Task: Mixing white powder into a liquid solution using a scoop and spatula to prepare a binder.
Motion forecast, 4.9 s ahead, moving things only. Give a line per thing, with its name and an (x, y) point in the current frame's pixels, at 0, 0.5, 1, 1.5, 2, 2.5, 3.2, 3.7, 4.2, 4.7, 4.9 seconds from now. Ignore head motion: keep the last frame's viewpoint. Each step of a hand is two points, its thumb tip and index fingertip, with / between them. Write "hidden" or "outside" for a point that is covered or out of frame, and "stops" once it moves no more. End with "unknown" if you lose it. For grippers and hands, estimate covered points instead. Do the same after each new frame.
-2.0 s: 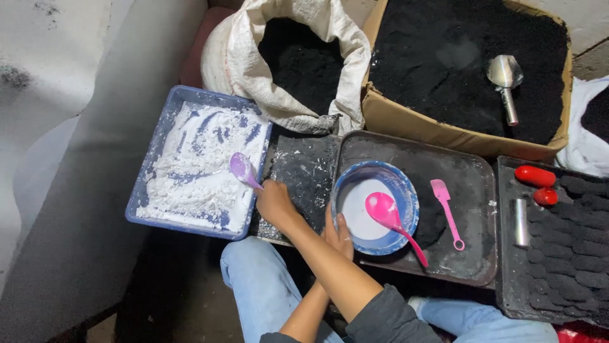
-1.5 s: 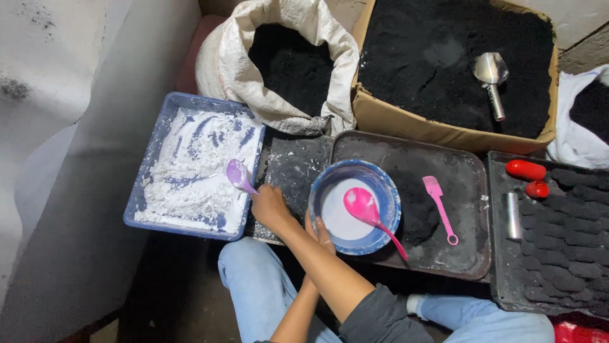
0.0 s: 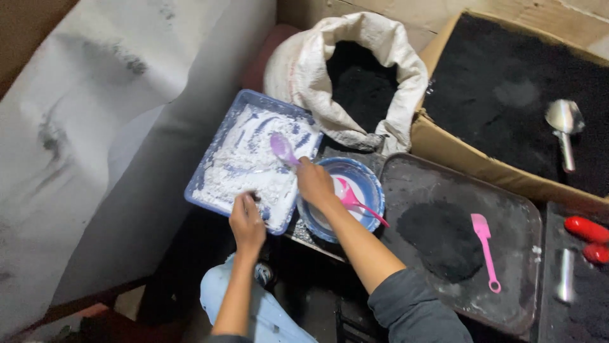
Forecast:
purple plastic scoop: (285, 152) (275, 159) (253, 191) (232, 194) (234, 189) (232, 192) (311, 190) (351, 219) (347, 216) (343, 197) (306, 175)
left hand: (244, 194)/(257, 194) (226, 173)/(230, 162) (205, 184)/(214, 173) (202, 184)/(208, 171) (183, 186)/(190, 174) (181, 185)/(190, 173) (248, 174)/(255, 163) (289, 193)/(296, 180) (291, 202)/(299, 186) (289, 208)/(297, 191) (291, 215)/(294, 201)
right hand: (302, 171)/(302, 166) (287, 175)/(288, 176) (267, 203)/(266, 206) (239, 202)/(244, 207) (240, 196)/(245, 199) (242, 198)/(241, 204) (317, 205)/(316, 203) (363, 239)/(363, 235) (365, 241)/(365, 236) (356, 222)/(358, 217) (314, 200)/(315, 191)

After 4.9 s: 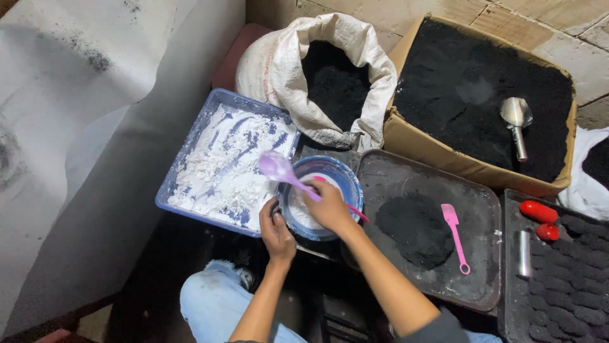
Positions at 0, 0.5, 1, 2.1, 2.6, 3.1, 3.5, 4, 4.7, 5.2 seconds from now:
round blue plastic bowl: (320, 197) (322, 195) (321, 195) (432, 246) (442, 251) (421, 240) (416, 239) (419, 239) (419, 243) (413, 238)
purple plastic scoop: (285, 173) (235, 187) (239, 193) stops
bright pink ladle scoop: (322, 185) (322, 185) (328, 195) (450, 255) (464, 261) (461, 243) (445, 259) (447, 263) (434, 233) (430, 246)
left hand: (273, 214)/(275, 200) (290, 224)/(277, 214) (296, 214)/(282, 205) (425, 258)/(403, 238) (437, 254)/(415, 234) (408, 244)/(394, 226) (398, 241)/(388, 224) (400, 239)/(387, 221) (401, 241)/(389, 225) (391, 237)/(384, 221)
right hand: (296, 198)/(296, 189) (264, 189)/(262, 181) (353, 209)/(353, 208) (489, 280)/(475, 282) (500, 279)/(488, 281) (480, 269)/(478, 258) (472, 276)/(463, 280) (479, 273)/(471, 269) (463, 252)/(456, 246) (462, 266)/(455, 260)

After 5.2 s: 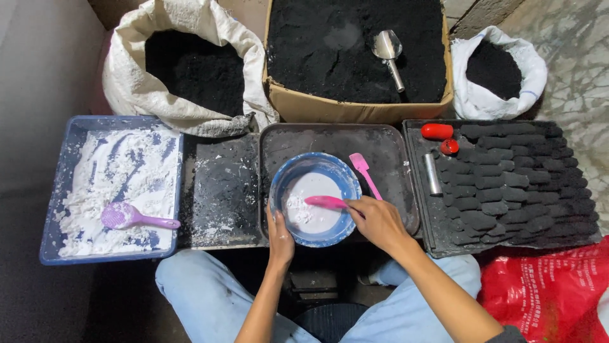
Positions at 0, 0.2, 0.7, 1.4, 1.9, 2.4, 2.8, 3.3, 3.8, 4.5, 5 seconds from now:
round blue plastic bowl: (315, 199) (318, 203) (312, 199) (317, 203) (314, 198) (308, 190) (301, 187) (303, 186) (304, 186) (308, 188) (309, 189)
bright pink ladle scoop: (326, 202) (312, 206) (334, 203) (334, 213) (308, 206) (336, 185) (324, 173) (311, 209) (303, 204) (323, 182) (300, 190)
left hand: (274, 210)/(274, 195) (277, 211)/(276, 195) (274, 206)/(271, 190) (276, 212)/(276, 197) (275, 204)/(271, 190) (272, 201)/(270, 186) (266, 200)/(262, 185) (270, 200)/(267, 188) (271, 201)/(267, 190) (272, 203)/(271, 190) (272, 199)/(271, 185)
right hand: (350, 211)/(345, 207) (334, 212)/(331, 209) (360, 208)/(356, 207) (366, 215)/(355, 216) (334, 216)/(331, 219) (356, 199)/(353, 195) (343, 190)/(336, 182) (322, 217)/(321, 215) (313, 211)/(314, 206) (334, 195)/(333, 190) (315, 202)/(311, 197)

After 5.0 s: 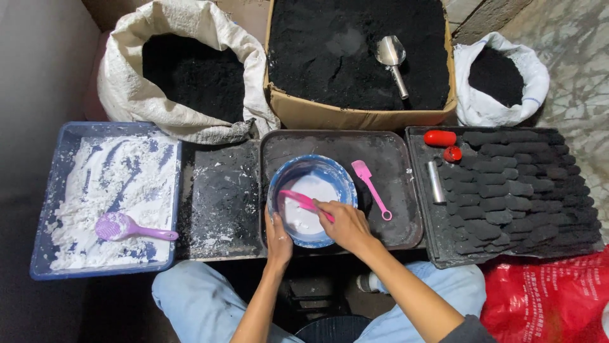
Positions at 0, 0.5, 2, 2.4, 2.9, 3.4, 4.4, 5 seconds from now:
bright pink ladle scoop: (304, 201) (321, 223) (329, 186) (329, 211) (308, 214) (308, 194) (335, 189) (309, 210)
right hand: (319, 214)/(315, 209) (346, 236)/(340, 232) (348, 202)/(342, 196) (344, 221)/(339, 216) (317, 223)/(320, 217) (327, 209)/(323, 201) (358, 204)/(351, 199) (335, 227)/(323, 222)

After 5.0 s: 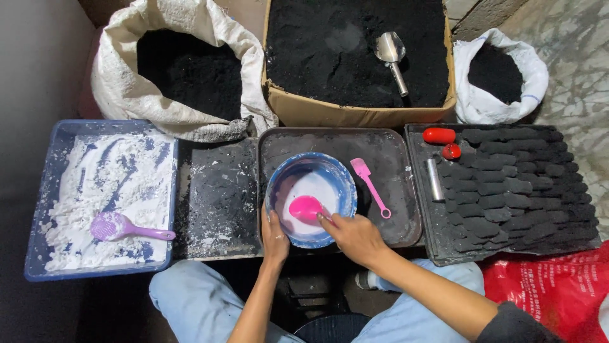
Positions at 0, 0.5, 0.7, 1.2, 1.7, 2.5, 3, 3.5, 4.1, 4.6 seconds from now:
bright pink ladle scoop: (307, 209) (317, 226) (322, 187) (322, 210) (302, 217) (334, 200) (319, 178) (301, 220) (325, 173) (311, 215)
right hand: (334, 226)/(322, 221) (345, 234)/(335, 231) (347, 203)/(338, 197) (337, 221)/(333, 216) (321, 232)/(318, 225) (350, 218)/(348, 212) (332, 195)/(326, 187) (329, 233)/(321, 232) (344, 191)/(337, 183) (324, 226)/(324, 219)

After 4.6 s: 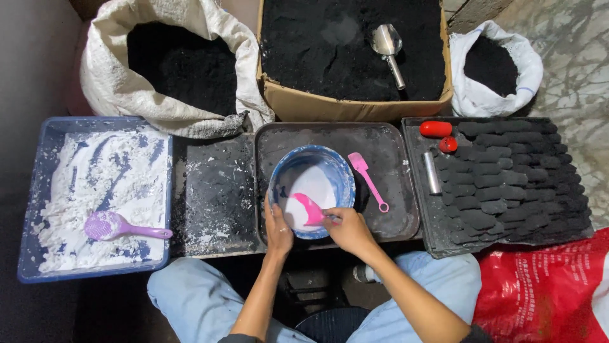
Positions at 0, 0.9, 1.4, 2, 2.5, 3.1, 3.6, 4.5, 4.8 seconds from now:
bright pink ladle scoop: (309, 210) (342, 183) (305, 184) (329, 177) (317, 207) (330, 166) (301, 187) (311, 177) (331, 186)
right hand: (323, 220)/(323, 213) (356, 201)/(354, 191) (320, 196)/(317, 189) (349, 196)/(341, 188) (329, 219)/(325, 212) (346, 184)/(342, 178) (320, 205)/(314, 198) (329, 194)/(323, 187) (347, 200)/(343, 195)

